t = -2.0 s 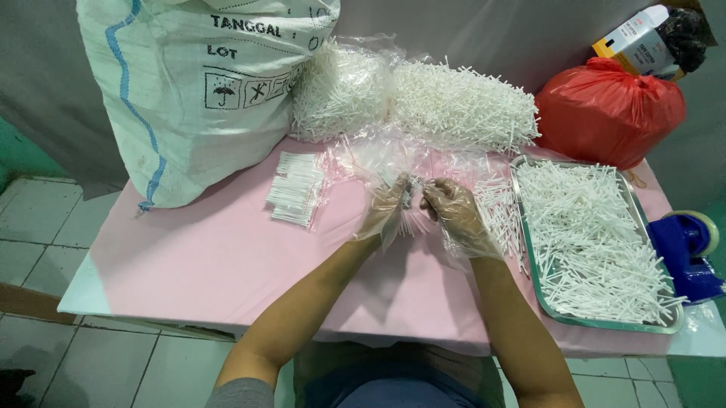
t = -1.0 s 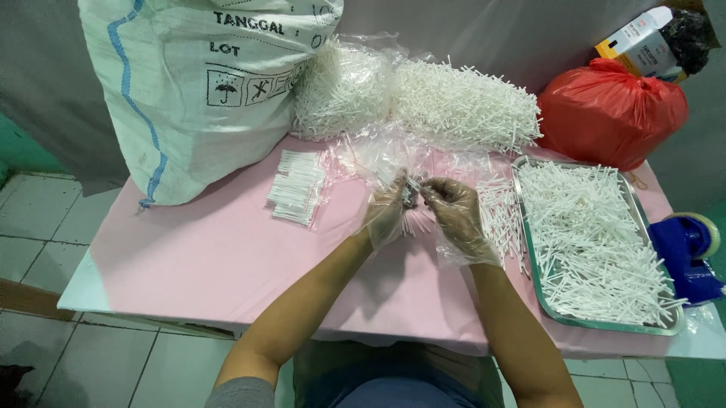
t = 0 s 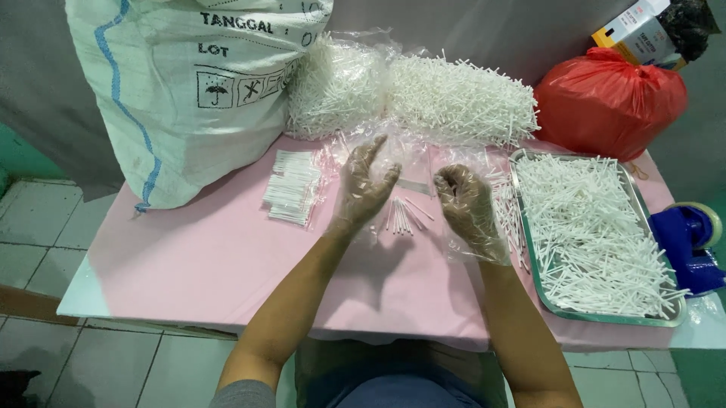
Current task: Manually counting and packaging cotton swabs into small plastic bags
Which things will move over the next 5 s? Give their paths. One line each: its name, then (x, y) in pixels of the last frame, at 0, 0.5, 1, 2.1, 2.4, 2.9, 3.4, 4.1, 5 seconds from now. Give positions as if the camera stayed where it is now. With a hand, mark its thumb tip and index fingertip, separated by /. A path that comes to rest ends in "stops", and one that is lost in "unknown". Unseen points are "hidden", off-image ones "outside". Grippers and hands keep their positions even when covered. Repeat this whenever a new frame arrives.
small clear plastic bag: (416, 181) (410, 182) (395, 173) (402, 187) (405, 190) (395, 179) (393, 176) (397, 184) (406, 193)
small bunch of white cotton swabs: (416, 212) (416, 212) (409, 213) (410, 198) (414, 200) hidden hidden hidden hidden
small bunch of white cotton swabs: (404, 219) (404, 219) (404, 219) (404, 219) (404, 219) (404, 219) (402, 212) (413, 188) (415, 188)
left hand: (403, 167)/(389, 134) (408, 179)/(412, 172) (392, 163)/(393, 161) (402, 181)/(398, 177) (422, 211)/(413, 160) (413, 185)/(395, 158) (400, 183)/(391, 157) (405, 195)/(396, 177) (415, 207)/(409, 182)
right hand: (431, 180)/(434, 176) (427, 181)/(427, 181) (399, 228)/(412, 231) (421, 189)/(422, 184) (426, 183)/(427, 185) (403, 227)/(412, 225) (405, 230)/(412, 229) (427, 197)/(426, 198) (432, 185)/(434, 193)

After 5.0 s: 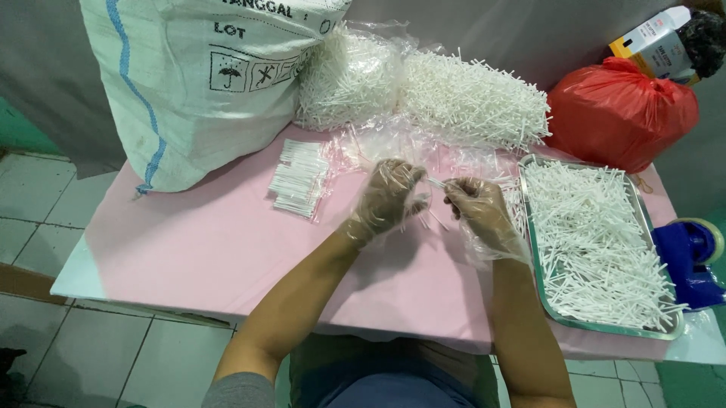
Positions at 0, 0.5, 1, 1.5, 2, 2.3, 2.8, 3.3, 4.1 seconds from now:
small clear plastic bag: (417, 189) (422, 193) (420, 196) (409, 184) (399, 173) (400, 175) (400, 176) (402, 177) (418, 194)
small bunch of white cotton swabs: hidden hidden hidden hidden (417, 213) (423, 217) (431, 199) (441, 176) hidden
left hand: (425, 204)/(421, 178) (440, 189)/(423, 183) (435, 200)/(423, 178) (423, 188)/(411, 168) (411, 177)/(399, 159) (410, 179)/(399, 160) (411, 183)/(401, 165) (409, 175)/(403, 168) (428, 193)/(418, 172)
right hand: (445, 183)/(445, 191) (438, 179)/(443, 159) (429, 181)/(445, 146) (430, 178)/(437, 150) (418, 213)/(429, 211) (415, 222)/(420, 223) (406, 239)/(406, 225) (442, 181)/(438, 175) (425, 183)/(445, 152)

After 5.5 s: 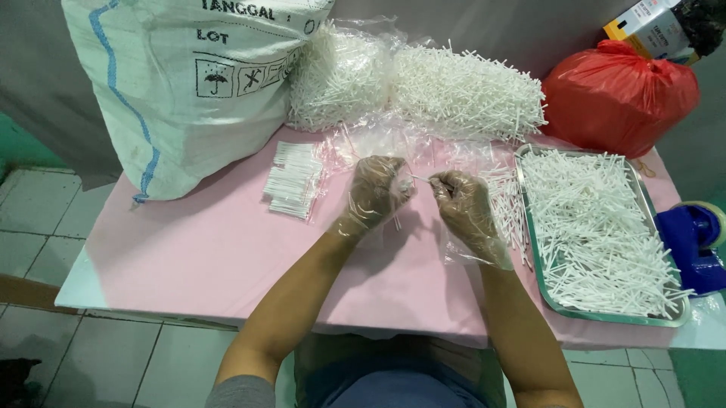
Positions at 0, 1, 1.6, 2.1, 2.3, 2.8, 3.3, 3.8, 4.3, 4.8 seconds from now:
small clear plastic bag: (403, 182) (379, 165) (384, 168) (404, 183) (409, 188) (418, 193) (411, 191) (411, 188) stops
small bunch of white cotton swabs: (396, 221) (390, 207) (403, 202) (427, 176) (425, 179) hidden hidden hidden hidden hidden
left hand: (409, 182)/(402, 166) (348, 179)/(351, 161) (392, 171)/(373, 154) (401, 172)/(399, 182) (410, 172)/(413, 185) (424, 176)/(421, 183) (428, 194)/(419, 174) (421, 194)/(411, 163) (415, 194)/(411, 163) (412, 194)/(407, 167)
right hand: (428, 180)/(428, 180) (406, 209)/(385, 212) (441, 212)/(422, 196) (440, 180)/(440, 183) (440, 184)/(438, 182) (428, 180)/(427, 181) (423, 179)/(433, 150) (427, 180)/(431, 156) (418, 187)/(428, 154) (410, 196)/(417, 168)

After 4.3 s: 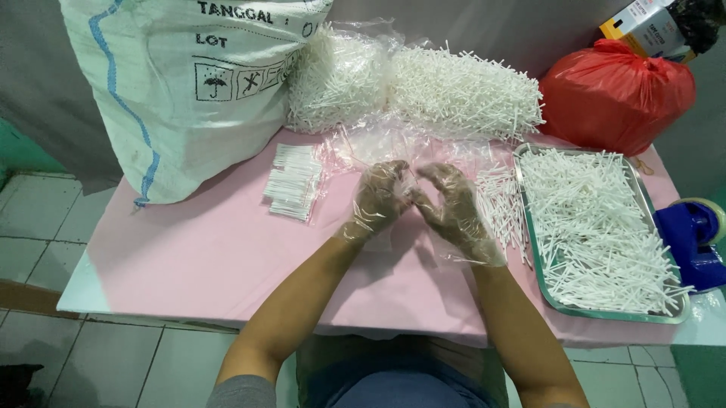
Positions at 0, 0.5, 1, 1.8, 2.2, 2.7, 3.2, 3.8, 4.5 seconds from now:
small clear plastic bag: (407, 186) (405, 186) (412, 183) (424, 182) (417, 180) (415, 179) (418, 198) (427, 197) (429, 195)
left hand: (412, 196)/(407, 165) (409, 196)/(403, 169) (431, 197)/(415, 153) (395, 177)/(414, 176) (425, 191)/(416, 185) (412, 181)/(408, 175) (422, 199)/(425, 196) (417, 194)/(419, 200) (422, 196)/(427, 193)
right hand: (414, 189)/(423, 156) (406, 197)/(413, 169) (424, 183)/(423, 170) (422, 184)/(428, 176) (415, 187)/(415, 184) (432, 182)/(435, 165) (432, 180)/(434, 172) (441, 167)/(439, 171) (443, 166)/(433, 166)

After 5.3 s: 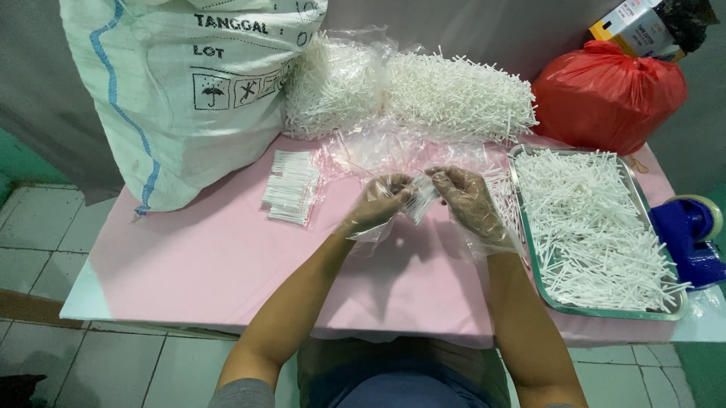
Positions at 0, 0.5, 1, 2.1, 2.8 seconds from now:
left hand: (415, 199)/(418, 188) (381, 171)/(404, 179) (385, 170)/(412, 179) (377, 185)/(407, 188) (412, 199)/(413, 182)
right hand: (432, 171)/(425, 168) (436, 161)/(423, 165) (435, 164)/(421, 172) (431, 181)/(434, 184) (437, 184)/(438, 181)

